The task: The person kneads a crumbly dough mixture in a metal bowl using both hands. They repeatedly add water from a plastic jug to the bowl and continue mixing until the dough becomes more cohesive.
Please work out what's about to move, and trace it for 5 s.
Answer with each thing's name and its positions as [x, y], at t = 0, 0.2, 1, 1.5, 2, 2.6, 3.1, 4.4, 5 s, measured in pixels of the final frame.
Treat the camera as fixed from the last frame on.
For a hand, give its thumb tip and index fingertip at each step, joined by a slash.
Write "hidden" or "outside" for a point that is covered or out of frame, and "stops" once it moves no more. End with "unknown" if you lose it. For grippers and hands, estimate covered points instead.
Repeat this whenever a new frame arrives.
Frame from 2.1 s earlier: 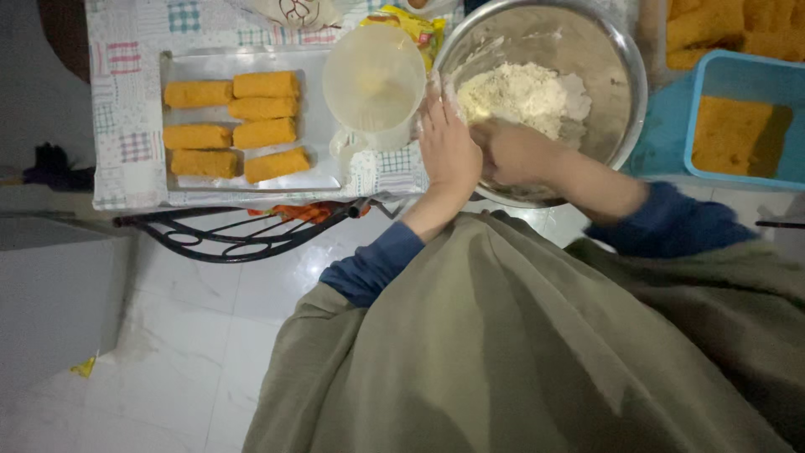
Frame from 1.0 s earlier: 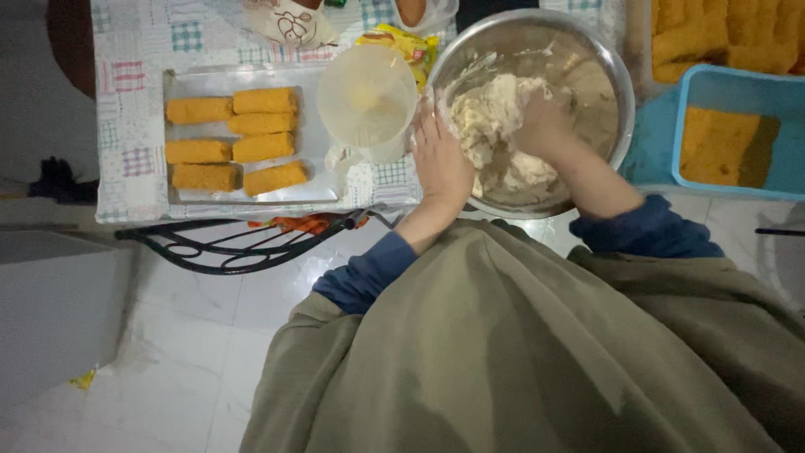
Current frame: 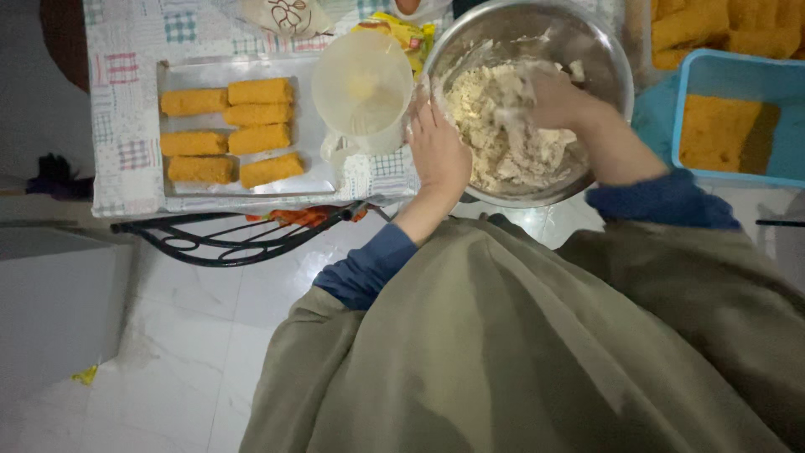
pale crumbly dough: [508, 122] [518, 117] [508, 120] [505, 113] [502, 98] [498, 105] stops
right hand: [506, 121]/[522, 78] [450, 123]/[452, 89] [536, 170]/[546, 134] [527, 97]/[554, 67] [494, 151]/[486, 128] [493, 134]/[515, 95] [476, 171]/[479, 161] [523, 124]/[525, 113] [495, 140]/[480, 111]

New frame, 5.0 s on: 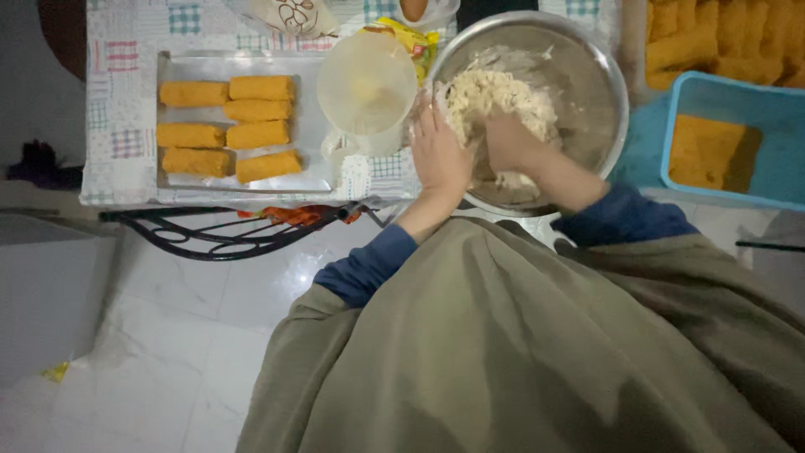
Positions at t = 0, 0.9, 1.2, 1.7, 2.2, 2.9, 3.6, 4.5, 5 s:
pale crumbly dough: [501, 113] [503, 117] [503, 125] [508, 109] [504, 126] [506, 120] [506, 117] [523, 130] [520, 128]
left hand: [461, 143]/[434, 93] [459, 141]/[446, 83] [455, 140]/[441, 84] [457, 137]/[439, 85] [463, 144]/[440, 85] [460, 144]/[437, 86] [460, 141]/[440, 84] [463, 143]/[451, 80] [457, 140]/[447, 81]
right hand: [491, 147]/[477, 118] [508, 165]/[514, 130] [524, 118]/[537, 97] [472, 160]/[461, 137] [514, 122]/[502, 95] [543, 179]/[542, 125] [483, 98]/[494, 67] [532, 108]/[534, 63] [537, 122]/[534, 78]

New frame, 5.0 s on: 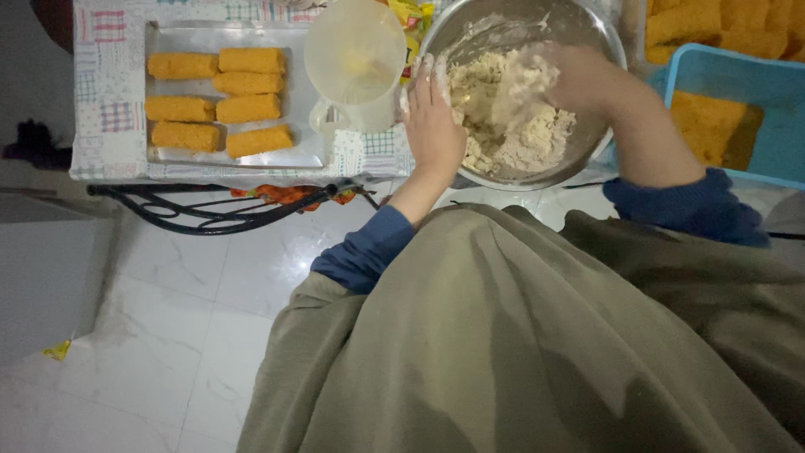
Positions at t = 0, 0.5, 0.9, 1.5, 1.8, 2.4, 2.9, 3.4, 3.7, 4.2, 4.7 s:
pale crumbly dough: [511, 109] [499, 102] [499, 97] [507, 105] [502, 95] [504, 97] [501, 84] [508, 93] [506, 95] [500, 85] [500, 90]
left hand: [446, 122]/[435, 58] [453, 117]/[442, 60] [451, 122]/[441, 63] [448, 118]/[440, 60] [449, 120]/[440, 60] [449, 116]/[443, 58] [448, 114]/[443, 57] [449, 117]/[442, 58] [451, 120]/[442, 58] [447, 117]/[442, 61] [431, 126]/[443, 79]
right hand: [528, 103]/[526, 57] [502, 109]/[521, 82] [479, 85]/[497, 37] [530, 97]/[535, 53] [516, 167]/[533, 140] [472, 91]/[473, 65] [516, 135]/[506, 109] [542, 68]/[548, 52] [521, 120]/[531, 75] [496, 154]/[483, 109] [529, 71]/[531, 49]

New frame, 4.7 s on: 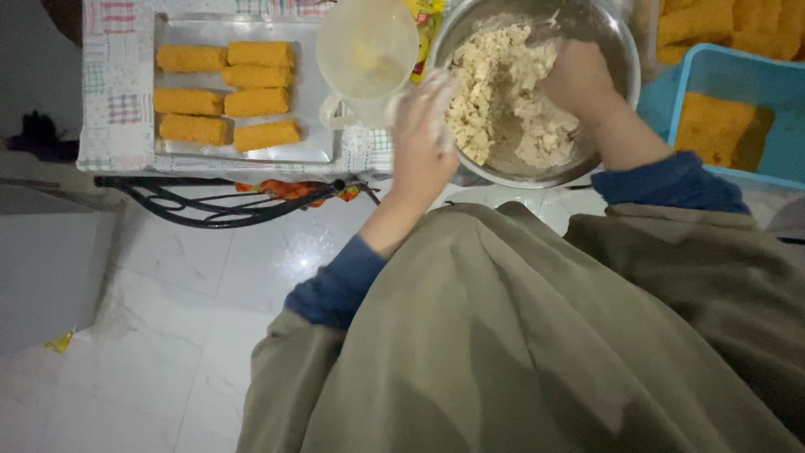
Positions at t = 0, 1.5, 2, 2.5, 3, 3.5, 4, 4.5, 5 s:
translucent plastic jug: [366, 57] [434, 55] [423, 56] [423, 55] [422, 54] [385, 58] [352, 60] stops
pale crumbly dough: [506, 94] [523, 110] [518, 116] [516, 116] [517, 114] [499, 99] [489, 102] [496, 96] [501, 92]
left hand: [437, 132]/[448, 86] [481, 39]/[448, 12] [484, 44]/[458, 13] unknown
right hand: [535, 76]/[537, 53] [569, 60]/[585, 32] [568, 68]/[585, 30] [562, 69]/[575, 32] [560, 71]/[573, 36] [531, 90]/[547, 37] [498, 92]/[499, 59] [526, 112]/[542, 71] [505, 110]/[514, 84]

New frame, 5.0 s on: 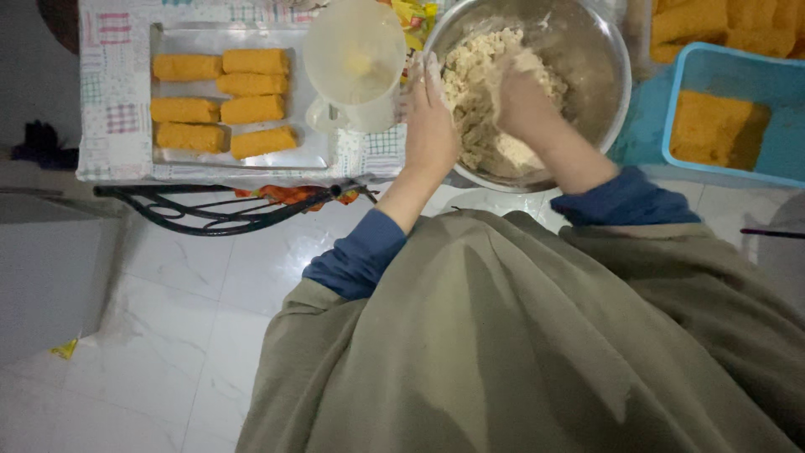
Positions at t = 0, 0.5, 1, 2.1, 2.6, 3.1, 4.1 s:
pale crumbly dough: [498, 97] [503, 107] [512, 95] [507, 103] [507, 123] [507, 104] [512, 109]
right hand: [503, 114]/[512, 89] [518, 82]/[523, 63] [477, 138]/[475, 123] [474, 156]/[483, 116] [491, 83]/[508, 62] [487, 160]/[491, 143] [465, 146]/[454, 121]

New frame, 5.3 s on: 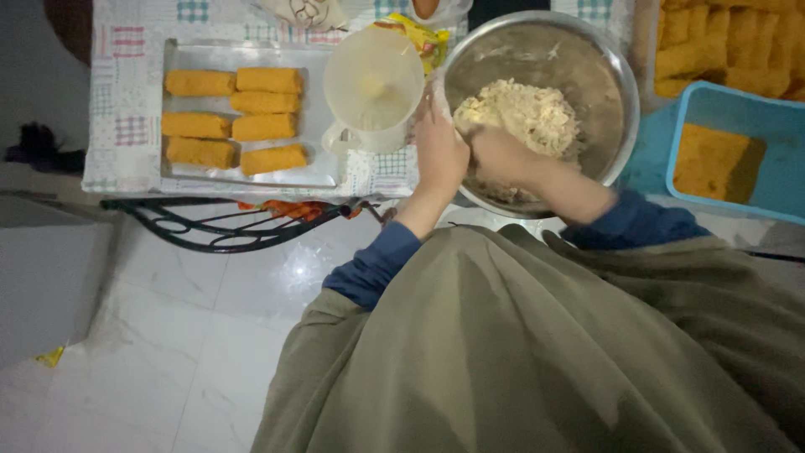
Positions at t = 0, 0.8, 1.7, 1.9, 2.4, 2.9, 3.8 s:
pale crumbly dough: [522, 122] [501, 127] [498, 116] [501, 112] [503, 121] [511, 134] [513, 133]
right hand: [475, 163]/[472, 154] [518, 188]/[540, 142] [482, 182]/[474, 142] [486, 170]/[475, 129] [523, 106]/[521, 84] [478, 97]/[485, 70] [503, 113]/[500, 76]

